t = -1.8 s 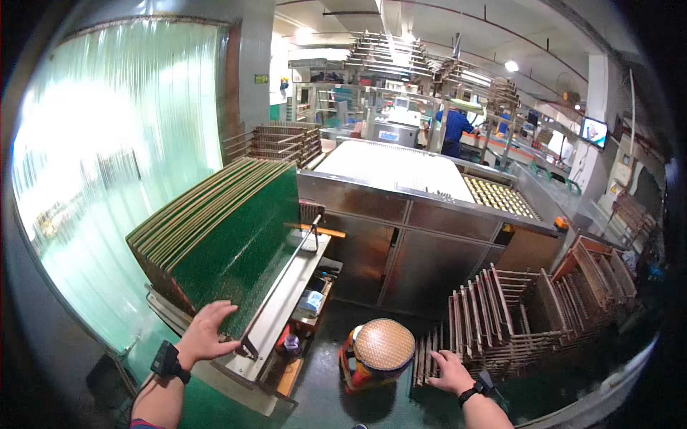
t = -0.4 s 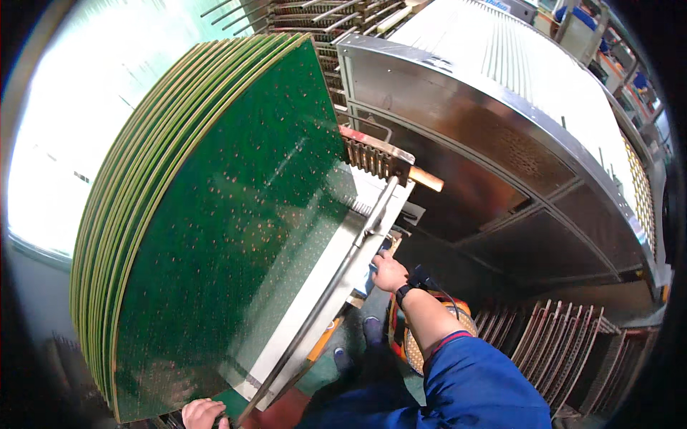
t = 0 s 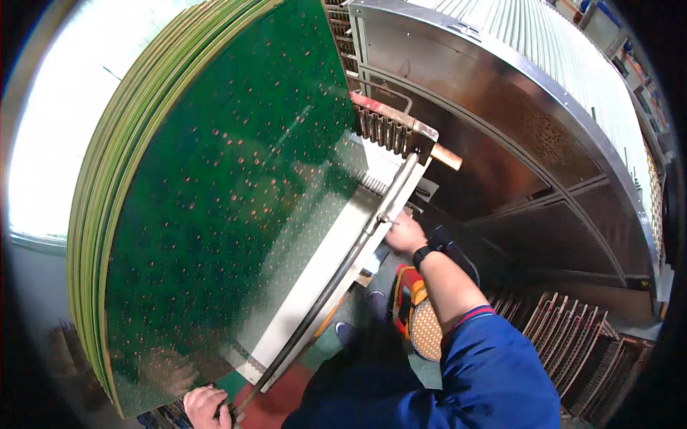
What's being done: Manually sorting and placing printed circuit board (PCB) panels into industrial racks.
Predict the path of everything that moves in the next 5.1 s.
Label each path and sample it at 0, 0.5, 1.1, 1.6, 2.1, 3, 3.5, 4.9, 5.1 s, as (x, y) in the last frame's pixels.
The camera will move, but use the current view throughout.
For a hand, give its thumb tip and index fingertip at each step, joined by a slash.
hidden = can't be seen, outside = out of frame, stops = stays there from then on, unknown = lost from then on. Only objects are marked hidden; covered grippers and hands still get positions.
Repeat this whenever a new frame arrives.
purple water bottle: (335, 285) (335, 285) (335, 285) (335, 285) (335, 285) (335, 285) (335, 285) (345, 305) (349, 314)
red and yellow stool with woven round seat: (422, 320) (443, 320) hidden hidden (423, 282) stops
left hand: (226, 406)/(224, 395) (236, 406)/(227, 394) (269, 377)/(261, 358) (306, 323)/(302, 310) (253, 293)/(254, 287) (261, 296)/(256, 287) (240, 303)/(234, 315) (349, 314)/(344, 320) (353, 326)/(349, 334)
right hand: (383, 229)/(381, 219) (445, 312)/(445, 299) (535, 43)/(534, 24) (516, 44)/(513, 29) (496, 43)/(481, 30) (513, 70)/(488, 38) (508, 64)/(490, 47) (501, 61)/(488, 47) (504, 52)/(490, 39)

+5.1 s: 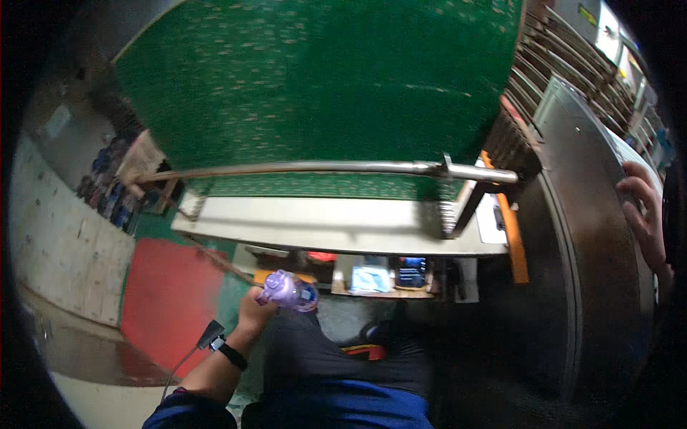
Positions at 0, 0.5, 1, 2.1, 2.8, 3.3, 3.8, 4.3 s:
purple water bottle: (289, 292) (263, 270) (263, 272) outside hidden hidden (503, 417) hidden
left hand: (277, 302)/(267, 302) (253, 275)/(242, 278) (251, 277)/(242, 278) unknown
right hand: (631, 211)/(627, 191) (631, 212)/(627, 190) (628, 214)/(628, 194) (612, 217)/(611, 198) (602, 210)/(600, 189) (601, 210)/(598, 189) (623, 219)/(619, 181) outside/(449, 424)

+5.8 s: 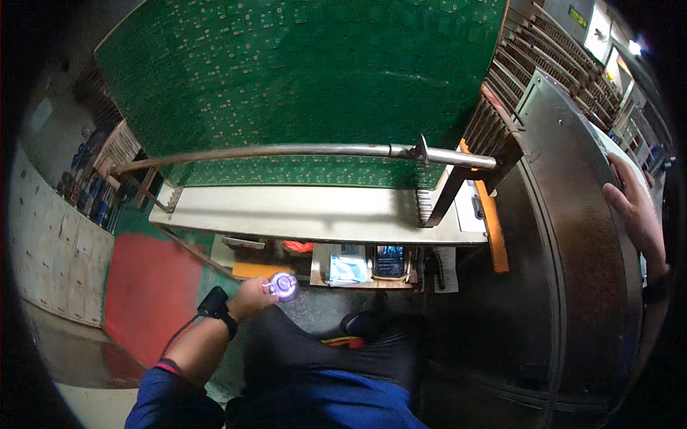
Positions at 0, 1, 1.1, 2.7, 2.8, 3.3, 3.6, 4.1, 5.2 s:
purple water bottle: (282, 286) (289, 264) (287, 264) (295, 262) stops
left hand: (276, 299)/(267, 293) (281, 258)/(278, 244) (277, 258)/(273, 245) (285, 133)/(291, 129) (286, 133)/(292, 129) (289, 137)/(295, 132) (293, 134)/(297, 129) (297, 136)/(299, 130) (297, 144)/(305, 137)
right hand: (606, 187)/(613, 156) (609, 190)/(617, 157) (609, 190)/(616, 155) (595, 186)/(597, 155) (596, 186)/(598, 156) (605, 192)/(606, 171) (609, 199)/(607, 156) stops

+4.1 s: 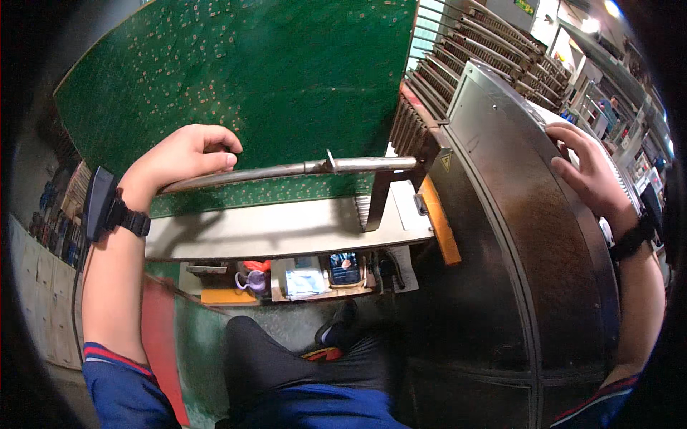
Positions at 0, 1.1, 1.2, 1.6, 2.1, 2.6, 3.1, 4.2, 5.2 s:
left hand: (232, 161)/(235, 154) (234, 168)/(241, 161) (232, 167)/(239, 160) (235, 167)/(241, 160) (224, 175)/(232, 164) (222, 168)/(229, 159) (254, 155)/(254, 153) (239, 132)/(238, 132) (182, 317)/(186, 306)
right hand: (559, 165)/(553, 134) (559, 152)/(553, 131) (559, 151)/(553, 132) (561, 150)/(556, 133) (539, 153)/(538, 135) (534, 151)/(532, 130) (566, 159)/(558, 136) (77, 359)/(55, 337) outside/(105, 413)

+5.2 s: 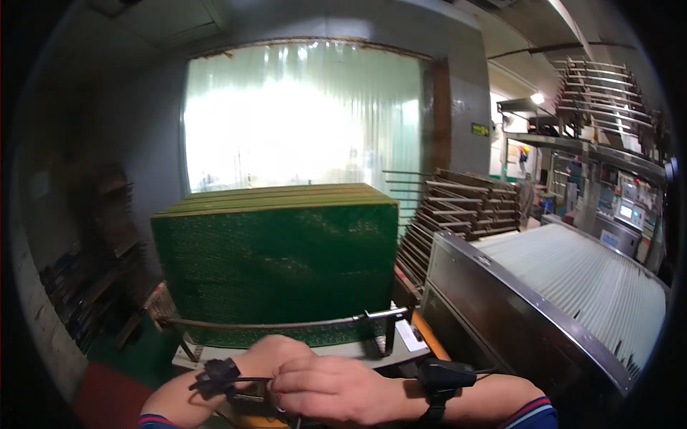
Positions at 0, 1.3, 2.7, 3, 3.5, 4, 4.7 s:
left hand: (296, 388)/(302, 380) (437, 409)/(459, 386) (385, 421)/(391, 423) (347, 428)/outside (380, 381)/(411, 370) (288, 310)/(290, 309) (291, 318)/(290, 321)
right hand: (300, 426)/(280, 414) outside outside outside (437, 363)/(428, 356) (501, 285)/(489, 279) (480, 313)/(470, 308)

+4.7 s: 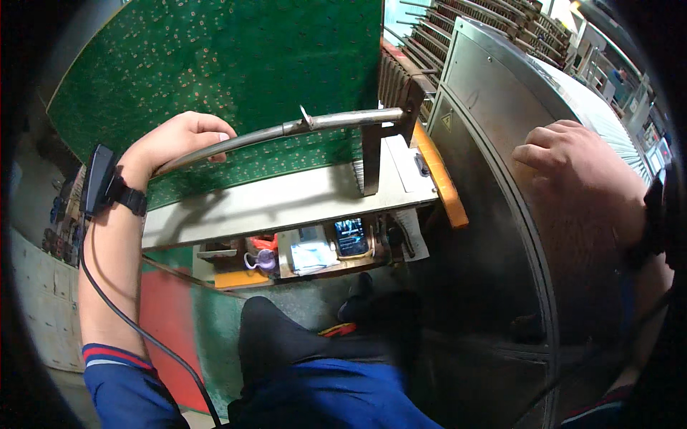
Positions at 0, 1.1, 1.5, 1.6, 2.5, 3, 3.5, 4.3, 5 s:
left hand: (228, 138)/(233, 142) (219, 144)/(224, 142) (212, 138)/(215, 145) (215, 136)/(217, 145) (224, 141)/(226, 144) (226, 139)/(228, 139) stops
right hand: (542, 177)/(529, 159) (523, 170)/(513, 162) (504, 160)/(499, 149) (512, 170)/(505, 155) (528, 174)/(516, 158) (555, 144)/(544, 105) (562, 129)/(554, 86) (567, 118)/(560, 99) (551, 136)/(546, 109)

